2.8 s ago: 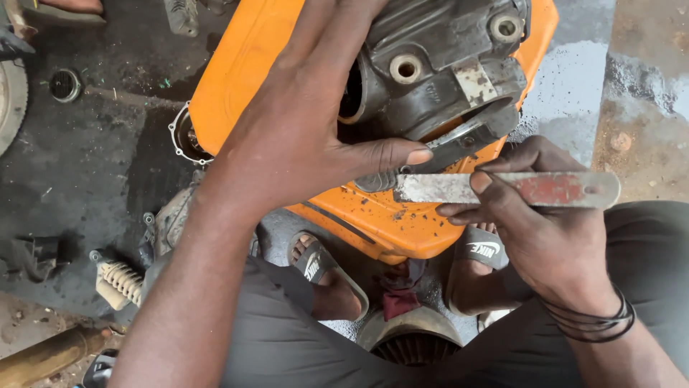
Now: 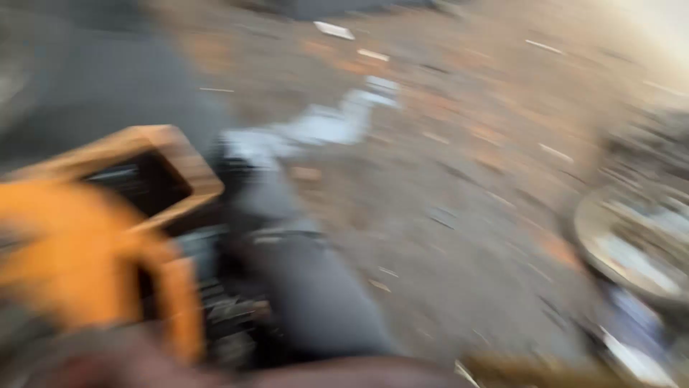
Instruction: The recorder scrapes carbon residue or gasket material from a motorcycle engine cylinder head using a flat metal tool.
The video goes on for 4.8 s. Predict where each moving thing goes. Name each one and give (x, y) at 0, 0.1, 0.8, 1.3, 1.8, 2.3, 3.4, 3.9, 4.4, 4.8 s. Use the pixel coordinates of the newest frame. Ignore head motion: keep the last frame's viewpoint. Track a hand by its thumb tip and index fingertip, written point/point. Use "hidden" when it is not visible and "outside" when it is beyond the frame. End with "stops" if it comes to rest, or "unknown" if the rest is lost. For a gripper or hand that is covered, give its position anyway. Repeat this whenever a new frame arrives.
flat metal scraper blade with red paint: hidden hidden (189, 314) (169, 303) (173, 298) (161, 317) (183, 332) (178, 339) (196, 312) (197, 311)
right hand: (150, 336)/(150, 331) (161, 334)/(159, 331) (169, 330)/(169, 317) (156, 300)/(164, 287) (165, 293)/(165, 287) (150, 309)/(155, 300) (165, 335)/(170, 327) (162, 347)/(166, 338) (185, 311)/(188, 300) (186, 307)/(194, 296)

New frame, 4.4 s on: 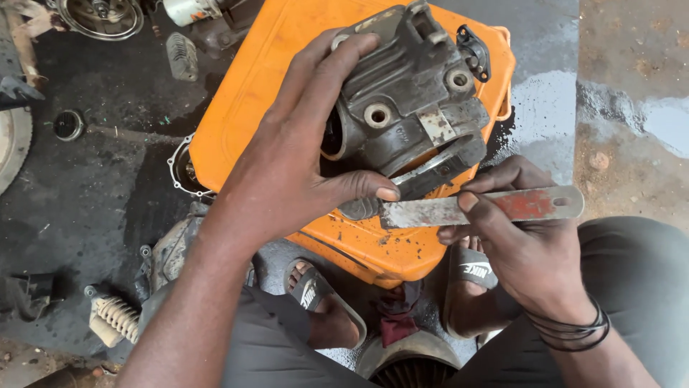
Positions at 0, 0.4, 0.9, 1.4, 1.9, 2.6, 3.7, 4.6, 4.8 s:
grey finned engine cylinder head: (401, 108) (400, 106) (399, 107) (394, 111) (395, 108) (399, 112) (395, 112) (358, 22) (362, 22)
flat metal scraper blade with red paint: (482, 208) (482, 207) (487, 214) (428, 290) (426, 294) (423, 294) (460, 290) (578, 238) (569, 238)
left hand: (398, 208)/(361, 45) (397, 207)/(358, 48) (401, 205)/(361, 47) (395, 207)/(362, 44) (399, 208)/(356, 50) (399, 209)/(360, 53) (403, 204)/(358, 50) outside outside
right hand: (474, 200)/(480, 192) (474, 197)/(487, 191) (473, 218)/(487, 204) (405, 310)/(408, 282) (393, 300)/(399, 271) (394, 315)/(399, 278) (442, 288)/(439, 265) (574, 236)/(577, 229) (565, 233)/(564, 210)

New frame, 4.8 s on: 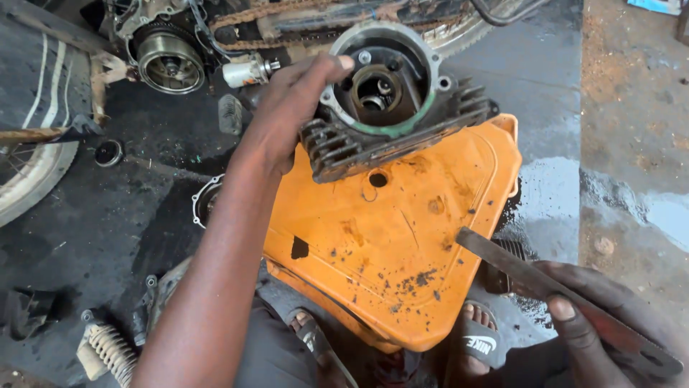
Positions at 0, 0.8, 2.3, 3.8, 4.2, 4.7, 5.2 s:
grey finned engine cylinder head: (388, 105) (368, 157) (364, 160) (368, 153) (368, 151) (361, 156) (363, 155)
flat metal scraper blade with red paint: (565, 304) (504, 233) (499, 168) (541, 180) (455, 206) (544, 165) (555, 165)
left hand: (345, 66)/(346, 64) (303, 103)/(334, 116) (329, 174)/(328, 114) (337, 179)/(332, 114) (335, 179)/(332, 117) (330, 181)/(328, 123) (325, 172)/(333, 116)
right hand: (561, 299)/(560, 277) (507, 242)/(500, 213) (496, 163)/(486, 161) (521, 192)/(519, 176) (473, 219)/(459, 195) (499, 186)/(482, 171) (514, 177)/(502, 162)

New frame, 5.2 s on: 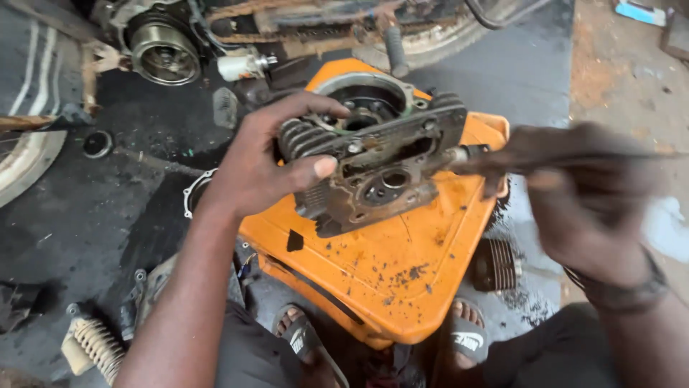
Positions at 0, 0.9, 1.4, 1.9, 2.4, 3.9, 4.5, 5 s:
flat metal scraper blade with red paint: (560, 161) (519, 175) (575, 174) (519, 175) (469, 162) (461, 156) (466, 155) (467, 151)
left hand: (334, 166)/(343, 113) (328, 166)/(341, 114) (334, 163)/(344, 110) (337, 158)/(341, 108) (332, 156)/(340, 105) (338, 161)/(336, 123) (343, 163)/(335, 125) (354, 163)/(335, 126)
right hand: (520, 172)/(508, 158) (488, 182)/(479, 175) (534, 173)/(509, 161) (491, 172)/(468, 170) (471, 162)/(460, 169) (481, 144)/(457, 160) (478, 155)/(460, 161) (479, 139)/(457, 151)

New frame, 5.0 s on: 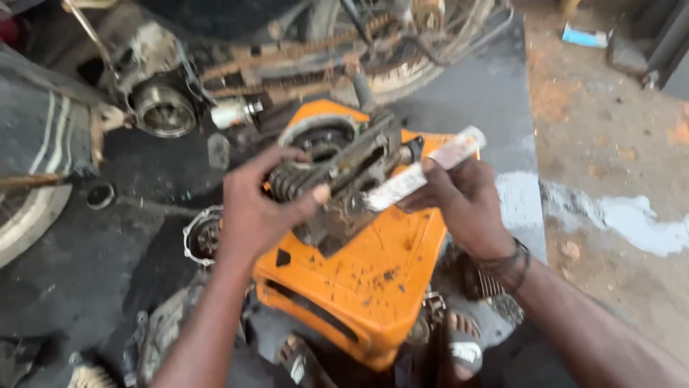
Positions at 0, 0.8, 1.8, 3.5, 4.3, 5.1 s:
grey finned engine cylinder head: (336, 178) (337, 174) (337, 172) (307, 161) (331, 160) (331, 174)
flat metal scraper blade with red paint: (424, 169) (448, 220) (439, 253) hidden (448, 241) (434, 223)
left hand: (325, 187)/(306, 158) (329, 191)/(309, 160) (336, 194)/(313, 170) (325, 189)/(314, 171) (342, 194)/(307, 158) (338, 199)/(310, 173)
right hand: (431, 158)/(416, 169) (434, 217)/(436, 213) (423, 238)/(412, 210) (413, 265)/(397, 226) (427, 246)/(424, 202) (413, 223)/(402, 197)

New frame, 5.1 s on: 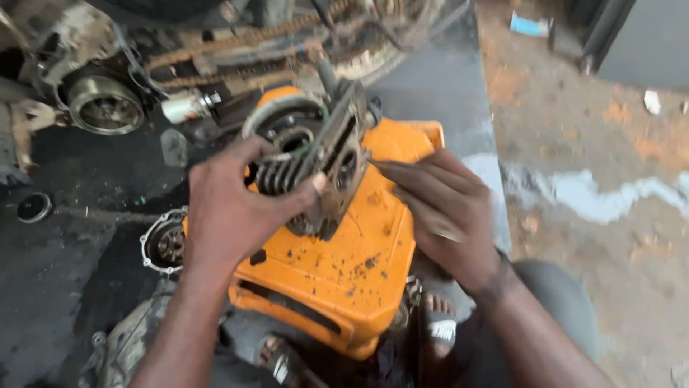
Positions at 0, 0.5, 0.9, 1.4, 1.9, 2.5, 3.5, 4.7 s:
flat metal scraper blade with red paint: (415, 202) (394, 205) (461, 128) (446, 119) (416, 135) (445, 121) (442, 162) (464, 142)
left hand: (316, 184)/(284, 160) (317, 183)/(282, 156) (315, 186)/(281, 160) (308, 186)/(279, 160) (308, 188)/(279, 160) (309, 189)/(279, 153) (335, 199)/(267, 110) (318, 189)/(295, 129)
right hand: (394, 204)/(382, 178) (392, 209)/(375, 171) (432, 124)/(425, 122) (430, 118)/(422, 122) (408, 133)/(405, 130) (417, 121)/(416, 128) (443, 158)/(436, 151) (434, 142)/(427, 141)

